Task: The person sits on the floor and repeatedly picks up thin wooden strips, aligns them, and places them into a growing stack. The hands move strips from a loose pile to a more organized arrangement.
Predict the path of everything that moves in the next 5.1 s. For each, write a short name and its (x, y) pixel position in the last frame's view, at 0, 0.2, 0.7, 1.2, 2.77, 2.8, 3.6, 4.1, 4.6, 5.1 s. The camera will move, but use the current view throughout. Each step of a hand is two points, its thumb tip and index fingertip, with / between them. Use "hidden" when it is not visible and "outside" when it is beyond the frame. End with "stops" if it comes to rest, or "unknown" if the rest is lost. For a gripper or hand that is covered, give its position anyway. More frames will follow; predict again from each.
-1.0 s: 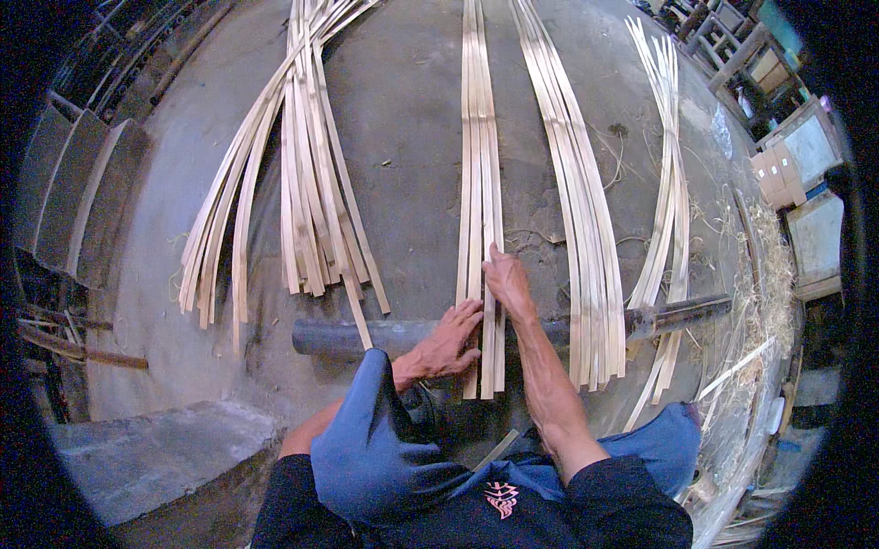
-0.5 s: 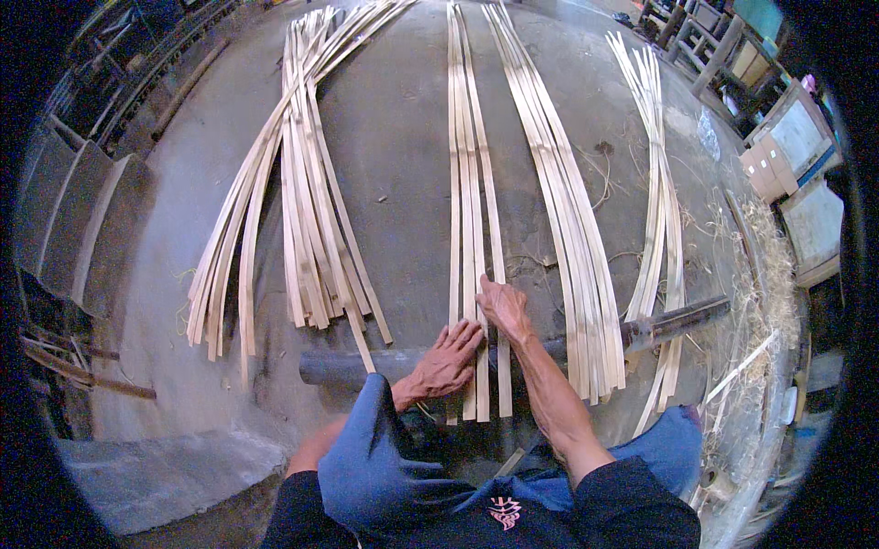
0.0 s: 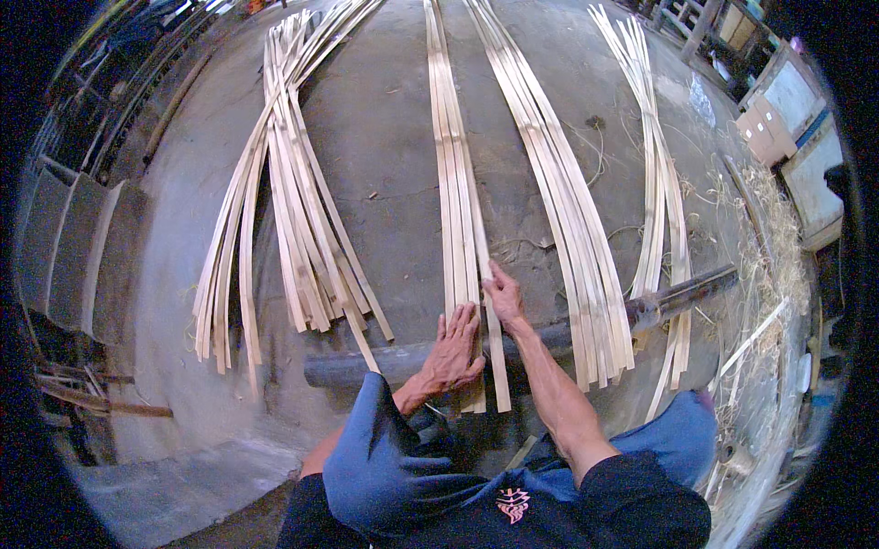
thin pale wooden strip: (540, 183) (540, 183) (540, 183) (544, 193) (482, 185) stops
thin pale wooden strip: hidden hidden hidden (551, 195) (535, 179) (530, 180) (492, 186) stops
right hand: (482, 279)/(491, 259) (477, 277)/(484, 256) (492, 274)/(502, 258) (548, 266)/(553, 248) (552, 263)/(556, 243) (544, 262)/(546, 242) (499, 265)/(499, 254) (489, 265)/(491, 251) (511, 258)/(525, 242) (571, 257)/(572, 235)

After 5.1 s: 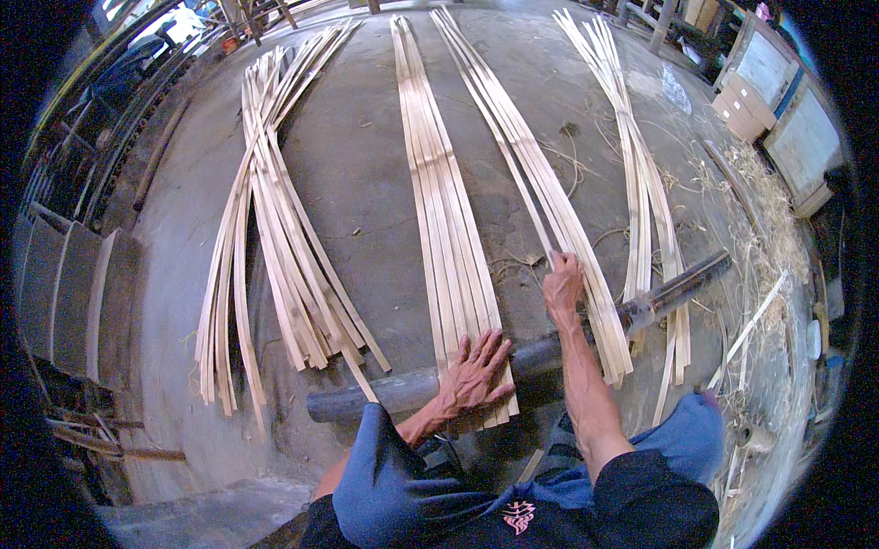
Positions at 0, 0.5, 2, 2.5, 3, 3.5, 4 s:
thin pale wooden strip: (527, 199) (476, 207) (499, 207) (499, 207) (499, 207) (480, 208) (474, 207)
right hand: (558, 269)/(557, 248) (496, 282)/(502, 259) (519, 267)/(523, 259) (495, 279)/(500, 263) (480, 277)/(481, 265) (497, 283)/(493, 271) (484, 283)/(486, 266)

